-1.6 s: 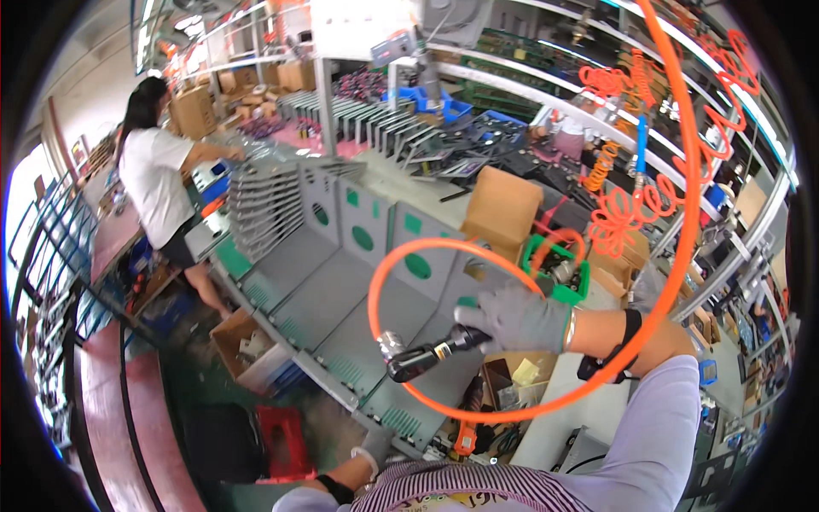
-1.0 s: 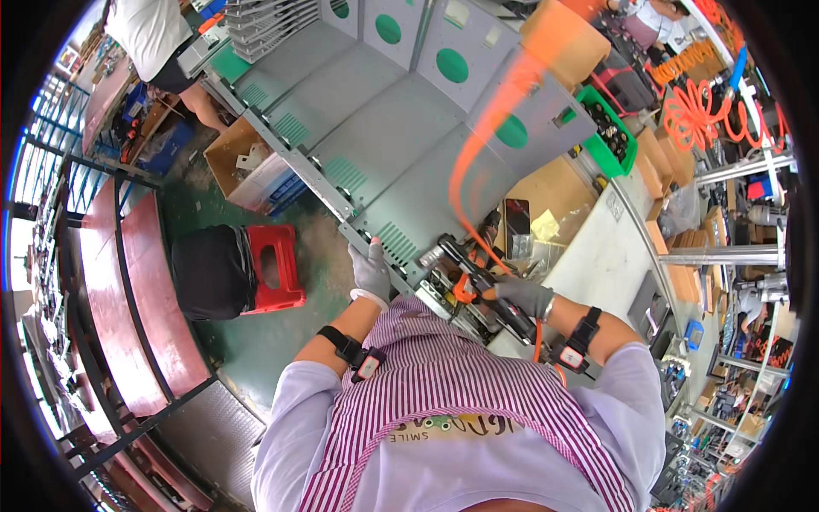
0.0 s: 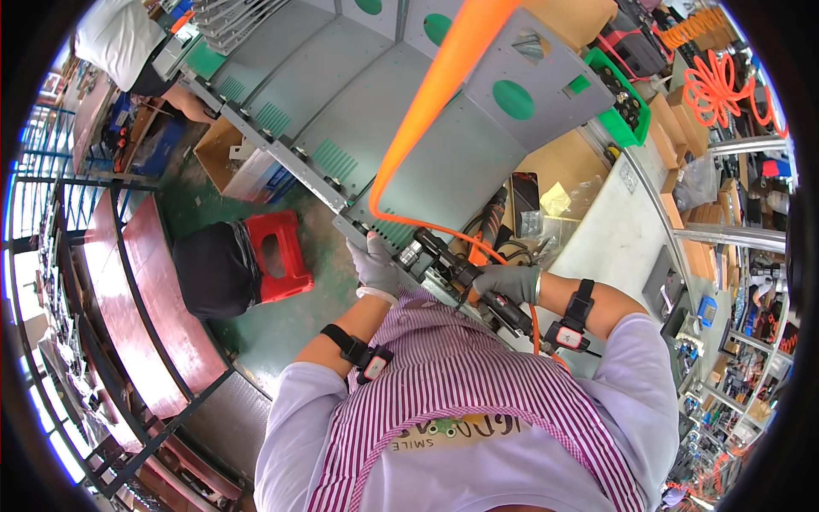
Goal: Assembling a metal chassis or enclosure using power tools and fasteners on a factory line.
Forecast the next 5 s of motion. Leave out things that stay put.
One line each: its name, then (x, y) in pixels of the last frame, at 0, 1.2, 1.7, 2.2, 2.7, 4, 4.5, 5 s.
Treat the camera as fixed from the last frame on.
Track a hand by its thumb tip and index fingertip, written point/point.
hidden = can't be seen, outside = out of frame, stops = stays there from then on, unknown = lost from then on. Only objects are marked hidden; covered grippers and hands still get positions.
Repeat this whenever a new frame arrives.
black pneumatic angle wrench with orange hose: (471, 282) (438, 245) (440, 219) (401, 193) (398, 194) (359, 161) (318, 135) (324, 138)
left hand: (371, 233)/(357, 231) (396, 250)/(366, 235) (385, 245)/(358, 230) (311, 164)/(306, 165) (312, 167)/(310, 170) (335, 181)/(313, 174) (256, 120)/(255, 120) (252, 120)/(250, 121)
right hand: (473, 298)/(472, 298) (437, 262)/(435, 263) (441, 234)/(442, 236) (399, 209)/(404, 218) (401, 216)/(404, 221) (358, 174)/(363, 184) (310, 145)/(317, 154) (320, 153)/(326, 161)

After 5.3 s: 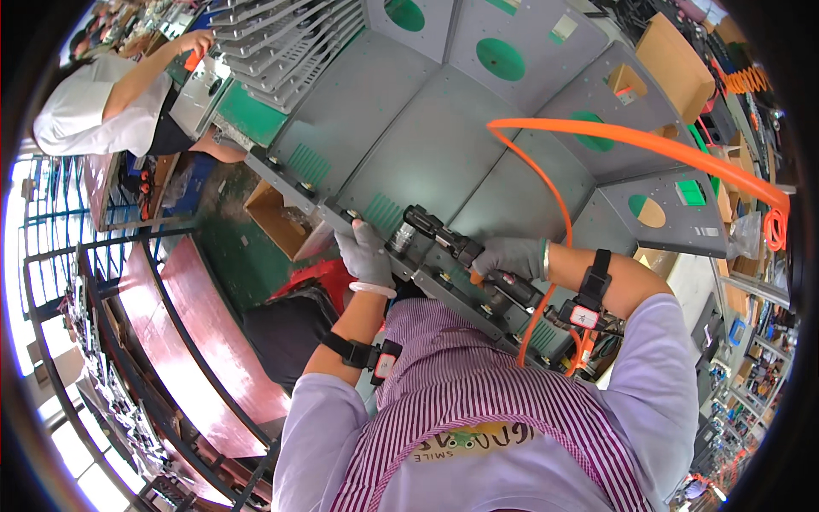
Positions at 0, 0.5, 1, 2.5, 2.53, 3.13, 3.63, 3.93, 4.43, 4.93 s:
black pneumatic angle wrench with orange hose: (471, 255) (435, 231) (436, 229) (388, 199) (387, 198) (351, 166) (354, 162) (344, 147) (726, 153) hidden
left hand: (357, 221)/(351, 216) (384, 238)/(359, 225) (395, 242)/(358, 227) (290, 169)/(288, 172) (291, 170)/(288, 172) (313, 178)/(297, 172) (325, 180)/(303, 173) (318, 174)/(304, 165) (308, 166)/(294, 155) (379, 267)/(380, 269)
right hand: (474, 277)/(476, 281) (424, 248)/(430, 258) (433, 248)/(438, 259) (374, 213)/(383, 224) (374, 211)/(382, 222) (337, 178)/(343, 189) (341, 176)/(348, 185) (326, 166)/(337, 174) (731, 176)/(740, 148) unknown

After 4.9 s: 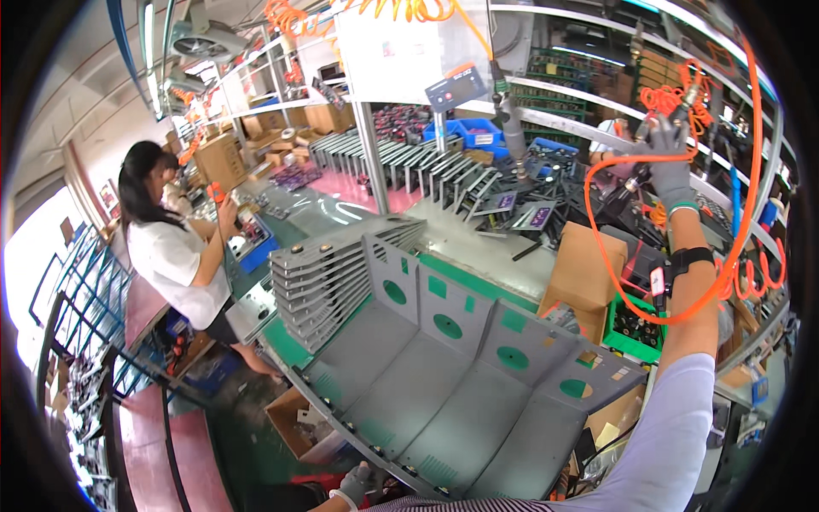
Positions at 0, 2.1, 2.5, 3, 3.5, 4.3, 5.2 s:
black pneumatic angle wrench with orange hose: (633, 182) (653, 179) stops
gray L-shaped metal chassis panel: (537, 435) (482, 443) (481, 424) (473, 441) outside hidden hidden
gray L-shaped metal chassis panel: (473, 410) hidden (475, 426) (466, 440) outside hidden hidden
left hand: (366, 466)/(368, 469) (389, 502)/(405, 493) (386, 495)/(403, 489) (414, 487)/(431, 473) outside/(502, 500) unknown
right hand: (650, 155)/(642, 145) (586, 358)/(590, 348) (558, 328)/(561, 318) (548, 346)/(553, 341) unknown

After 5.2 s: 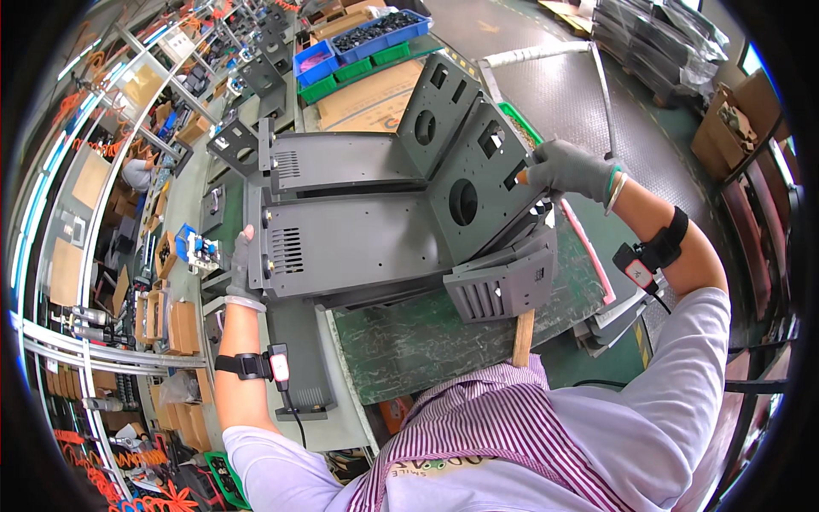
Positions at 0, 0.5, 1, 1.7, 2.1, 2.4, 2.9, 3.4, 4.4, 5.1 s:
gray L-shaped metal chassis panel: (390, 247) (371, 259) hidden hidden hidden hidden hidden hidden hidden hidden
gray L-shaped metal chassis panel: outside outside outside outside outside outside outside outside (386, 207) (358, 233)
gray L-shaped metal chassis panel: outside outside outside outside outside outside outside (254, 510) (358, 125) (349, 140)
left hand: (247, 225)/(271, 223) (211, 275)/(233, 272) outside outside outside outside outside outside (242, 142)/(242, 136) (228, 166)/(225, 129)
right hand: (528, 180)/(540, 182) (485, 135)/(487, 115) (301, 429)/(269, 423) outside outside outside outside outside/(291, 511) (521, 74)/(507, 63) (501, 111)/(490, 76)

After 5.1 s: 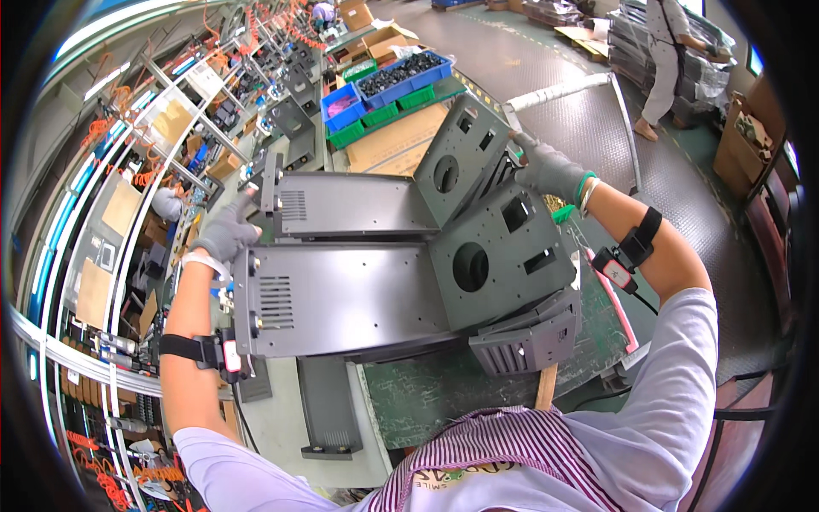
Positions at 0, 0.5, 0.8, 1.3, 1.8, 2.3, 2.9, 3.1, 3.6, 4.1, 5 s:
gray L-shaped metal chassis panel: (377, 202) (476, 162) stops
left hand: (259, 231)/(255, 192) (227, 243)/(212, 215) (315, 431)/(308, 402) (518, 486)/(526, 471) (585, 423)/(578, 414) (662, 403)/(653, 398) (715, 314)/(707, 312) (714, 298)/(706, 297) (721, 282)/(714, 286) (690, 206)/(686, 210) (632, 135)/(629, 140)
right hand: (525, 174)/(514, 135) (561, 169)/(550, 132) (693, 263)/(692, 221) outside (653, 498)/(655, 490) (701, 454)/(700, 449) (755, 348)/(752, 347) (752, 362)/(749, 365) (766, 249)/(765, 249) (740, 196)/(737, 198) (638, 80)/(634, 80)

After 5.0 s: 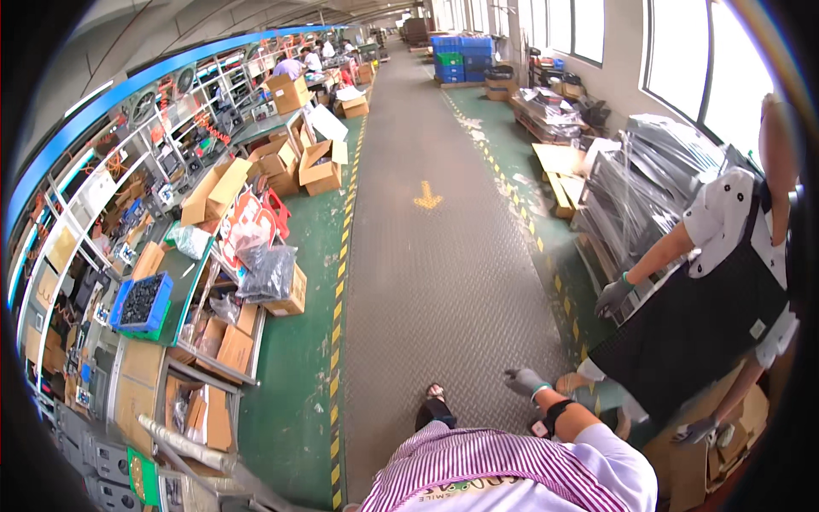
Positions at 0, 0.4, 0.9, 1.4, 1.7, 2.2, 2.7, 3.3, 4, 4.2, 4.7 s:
left hand: (375, 486)/(371, 486) (359, 306)/(357, 308) (363, 266)/(361, 272) (367, 188)/(365, 192) (403, 138)/(403, 140) (416, 144)/(414, 149) (447, 107)/(445, 109) (464, 104)/(462, 107) (491, 88)/(491, 90) (496, 89)/(496, 91) (507, 93)/(506, 96)
right hand: (509, 384)/(508, 374) (496, 333)/(499, 337) (481, 226)/(485, 230) (462, 190)/(467, 195) (472, 196)/(476, 203) (487, 123)/(490, 127) (486, 126)/(489, 132) (516, 102)/(518, 105) (514, 103)/(517, 108) (515, 97)/(516, 101) (530, 102)/(531, 106)

